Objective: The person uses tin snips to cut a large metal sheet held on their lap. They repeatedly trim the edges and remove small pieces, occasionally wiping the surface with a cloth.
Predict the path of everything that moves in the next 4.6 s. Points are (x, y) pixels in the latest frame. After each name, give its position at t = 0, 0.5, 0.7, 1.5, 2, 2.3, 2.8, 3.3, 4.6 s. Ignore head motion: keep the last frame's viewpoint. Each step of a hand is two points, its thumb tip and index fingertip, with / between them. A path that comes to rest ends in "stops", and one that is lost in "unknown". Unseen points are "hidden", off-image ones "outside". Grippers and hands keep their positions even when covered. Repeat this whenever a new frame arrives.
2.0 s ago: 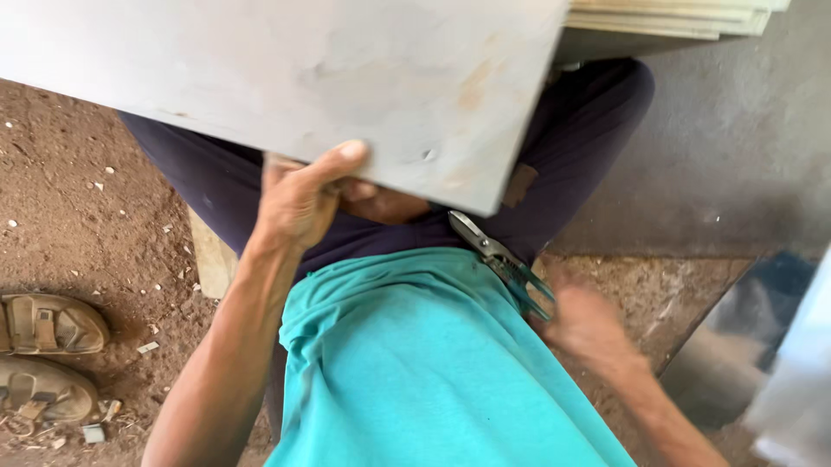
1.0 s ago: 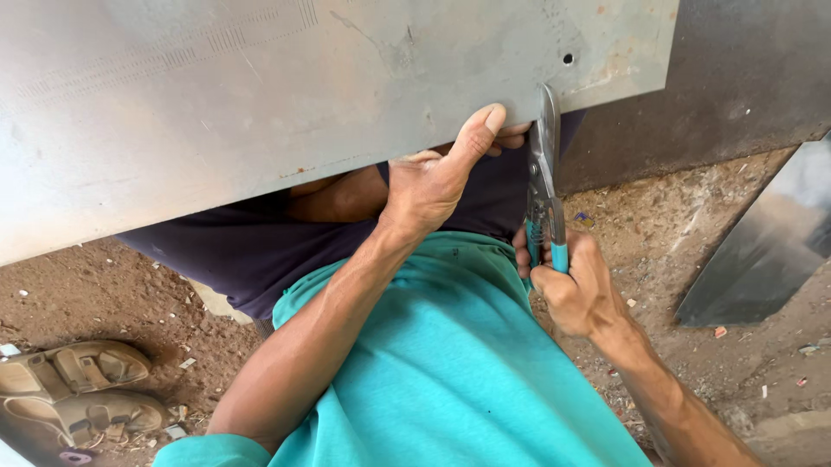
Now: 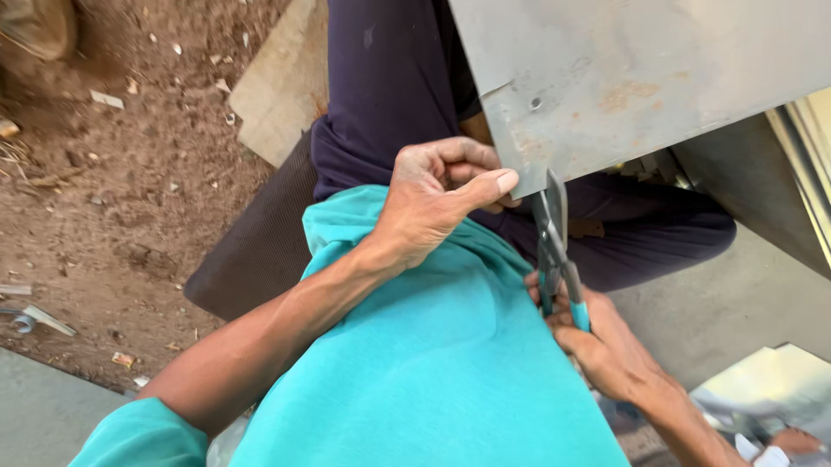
teal-handled tin snips: (556, 257) (556, 242) (564, 244) (566, 218) (582, 268) (575, 253) (559, 170) (577, 148) (593, 237)
large rust-spotted metal sheet: (636, 71) (618, 46) (627, 41) (626, 26) (613, 1) (613, 14) outside outside (596, 26)
rectangular metal offcut strip: hidden hidden hidden (531, 165) (481, 129) (460, 103) hidden hidden hidden
left hand: (502, 179)/(503, 171) (500, 163)/(503, 158) (504, 164)/(502, 166) (531, 187)/(518, 190) (480, 128)/(482, 118) (547, 165)/(541, 174) (415, 96)/(436, 64) (390, 30)/(397, 49) (639, 194)/(629, 182)
right hand: (560, 330)/(531, 289) (569, 319)/(541, 283) (567, 306)/(556, 302) (575, 274)/(573, 271) (579, 323)/(573, 317) (584, 307)/(572, 294) (599, 248)/(575, 215) (631, 216)/(624, 210) (541, 281)/(532, 261)

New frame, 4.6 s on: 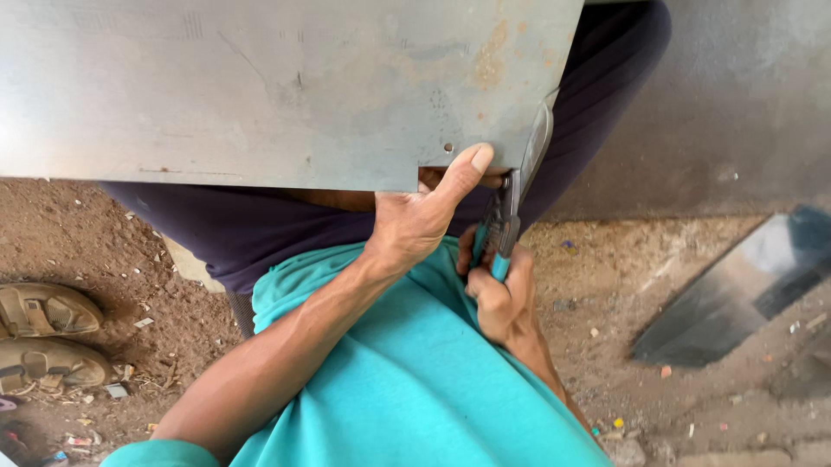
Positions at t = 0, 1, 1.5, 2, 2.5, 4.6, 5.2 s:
teal-handled tin snips: (514, 197) (424, 189) (365, 190) (354, 241) (354, 205) (467, 235) (463, 281)
large rust-spotted metal sheet: (286, 88) (169, 167) (202, 152) (229, 153) (205, 160) (73, 21) outside
left hand: (479, 161)/(472, 149) (247, 260)/(247, 217) (234, 243)/(276, 195) (263, 219)/(288, 193) (232, 224)/(239, 204) (114, 210)/(129, 194) (174, 129)/(196, 111)
right hand: (477, 284)/(466, 265) (530, 230)/(493, 199) (478, 205)/(473, 181) (435, 311)/(418, 279) (460, 228)/(447, 211) (504, 255)/(486, 230) (567, 215)/(554, 186)

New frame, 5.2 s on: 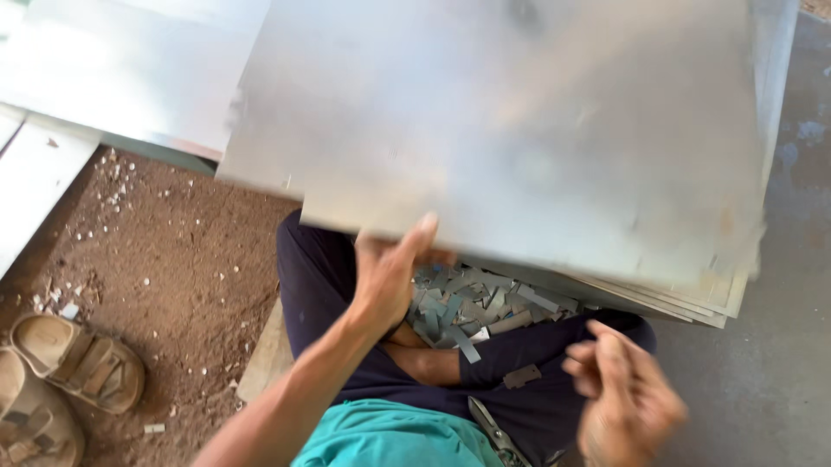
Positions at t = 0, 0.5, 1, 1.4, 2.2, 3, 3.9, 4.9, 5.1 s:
large metal sheet with ring stamp: (570, 212) (570, 212) (570, 212) (570, 212) (490, 164) (451, 207) (451, 207) (515, 254) (514, 254)
small dark notched metal template: (521, 376) (521, 376) (521, 376) (519, 373) (517, 369) (505, 347) (505, 327) (651, 399) (644, 383)
left hand: (427, 225)/(434, 224) (514, 186)/(522, 179) (469, 218)/(476, 212) (541, 186)/(544, 151) (576, 206)/(578, 139) (430, 298)/(457, 271) (403, 285)/(445, 243) (565, 314)/(641, 319) (553, 318)/(626, 324)
right hand: (612, 343)/(603, 327) (569, 353)/(574, 345) (557, 336)/(569, 330) (544, 379)/(562, 375) (512, 375)/(521, 344) (498, 362)/(507, 340) (497, 323)/(508, 319) (647, 402)/(658, 396) (647, 394)/(660, 389)

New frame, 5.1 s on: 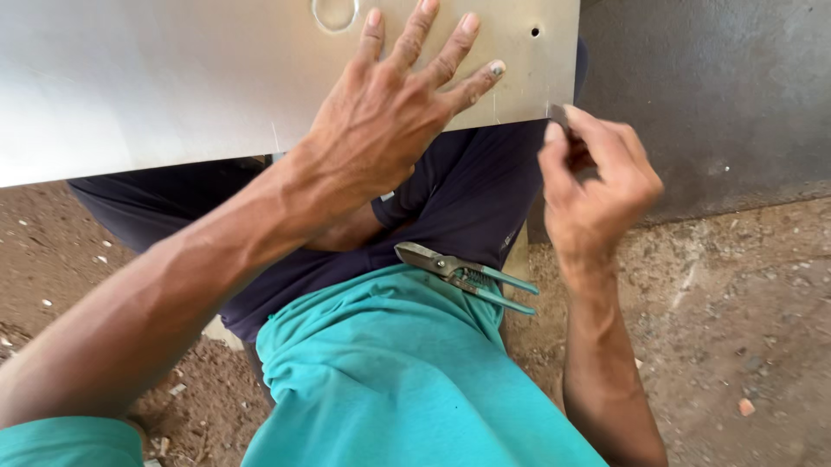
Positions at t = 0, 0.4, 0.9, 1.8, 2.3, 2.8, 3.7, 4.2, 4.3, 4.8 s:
teal-handled tin snips: (462, 272) (462, 272) (462, 272) (462, 272) (506, 270) (379, 208) (360, 190) (372, 170) (382, 193) (413, 194)
large metal sheet with ring stamp: (279, 75) (277, 80) (287, 82) (272, 84) (247, 157) (255, 135) (238, 163) (220, 143) (203, 134) (256, 118)
small dark notched metal template: (561, 119) (559, 123) (557, 129) (467, 166) stops
left hand: (416, 115)/(494, 59) (410, 128)/(494, 72) (413, 128)/(495, 73) (470, 190)/(473, 173) (221, 223)/(216, 190) (300, 230)/(311, 189) (303, 231)/(323, 225) (282, 185)/(308, 182) (310, 159)/(333, 157) (370, 133)/(383, 121)
right hand: (563, 132)/(575, 115) (573, 66)/(583, 56) (545, 128)/(553, 118) (493, 232)/(513, 174) (537, 290)/(540, 275) (496, 238)/(468, 218) (473, 210)/(469, 204) (439, 244)/(434, 228) (414, 266)/(402, 239) (401, 281)/(395, 235)

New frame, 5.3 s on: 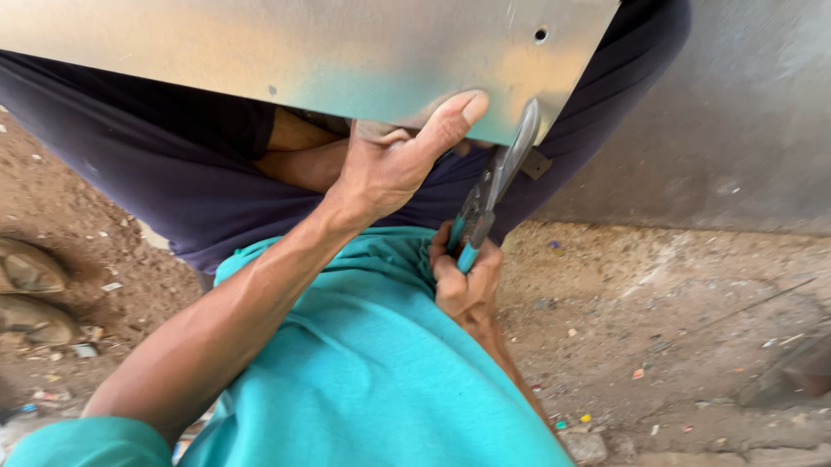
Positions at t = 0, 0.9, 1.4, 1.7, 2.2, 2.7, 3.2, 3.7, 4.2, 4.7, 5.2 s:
teal-handled tin snips: (493, 189) (510, 172) (525, 217) (564, 205) (567, 214) (600, 164) (603, 148) (532, 241) (377, 189) (341, 188) (462, 209)
large metal sheet with ring stamp: (325, 52) (300, 31) outside outside outside outside outside (279, 66) (217, 70) (220, 57) (271, 30)
rectangular metal offcut strip: hidden (572, 92) (573, 49) (573, 34) (617, 250) stops
small narrow metal offcut: hidden hidden hidden hidden hidden hidden hidden hidden hidden (337, 123) (358, 139)
left hand: (472, 117)/(479, 103) (471, 140)/(477, 141) (656, 82)/(691, 49) (575, 116)/(613, 122) (433, 83)/(440, 79) (642, 64)/(631, 56) (633, 49)/(625, 40) (306, 124)/(304, 100) (334, 151)/(288, 69) (349, 154)/(320, 78) (331, 134)/(340, 117)
right hand: (447, 261)/(438, 245) (456, 229)/(450, 216) (502, 256)/(501, 245) (510, 245)/(509, 236) (515, 246)/(506, 237) (481, 222)/(472, 180) (475, 200)/(468, 185) (581, 286)/(558, 250) (533, 212)/(505, 170) (506, 206)/(509, 195) (544, 248)/(522, 223)

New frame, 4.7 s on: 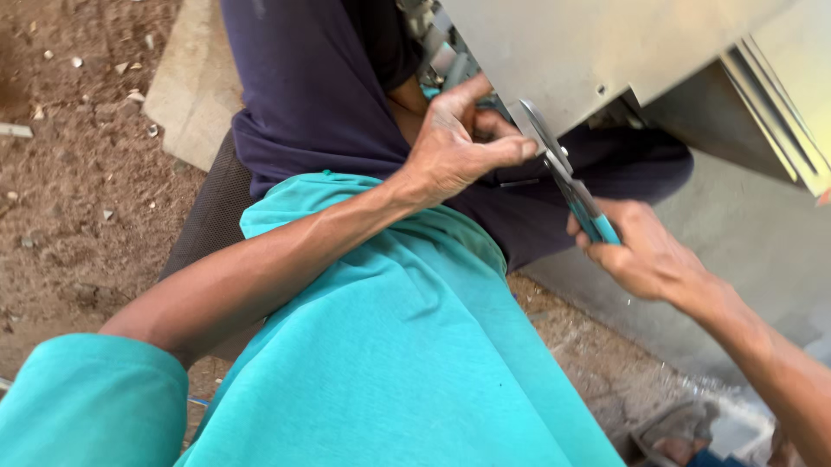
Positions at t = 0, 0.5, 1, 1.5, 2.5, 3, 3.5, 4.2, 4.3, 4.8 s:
teal-handled tin snips: (569, 179) (559, 231) (587, 226) (563, 223) (600, 203) (608, 198) (586, 248) (590, 253) (588, 249) (515, 161)
large metal sheet with ring stamp: (597, 52) (602, 54) (691, 76) (599, 20) (645, 62) (627, 23) (637, 62) (538, 28) (527, 10) (448, 4)
small narrow metal offcut: (525, 127) (514, 145) hidden hidden hidden hidden hidden hidden hidden hidden
left hand: (526, 155)/(527, 89) (504, 130)/(505, 121) (678, 181)/(668, 176) outside/(574, 3) (640, 112)/(635, 113) (665, 157)/(662, 147) (674, 177)/(666, 157) outside outside (444, 49)/(463, 50)
right hand: (585, 249)/(581, 242) (558, 291)/(544, 267) (532, 271)/(528, 249) (518, 276)/(510, 252) (567, 265)/(557, 243) (541, 230)/(537, 218) (543, 286)/(533, 276) (543, 289)/(540, 275) (535, 278)/(529, 264) (519, 246)/(498, 213)

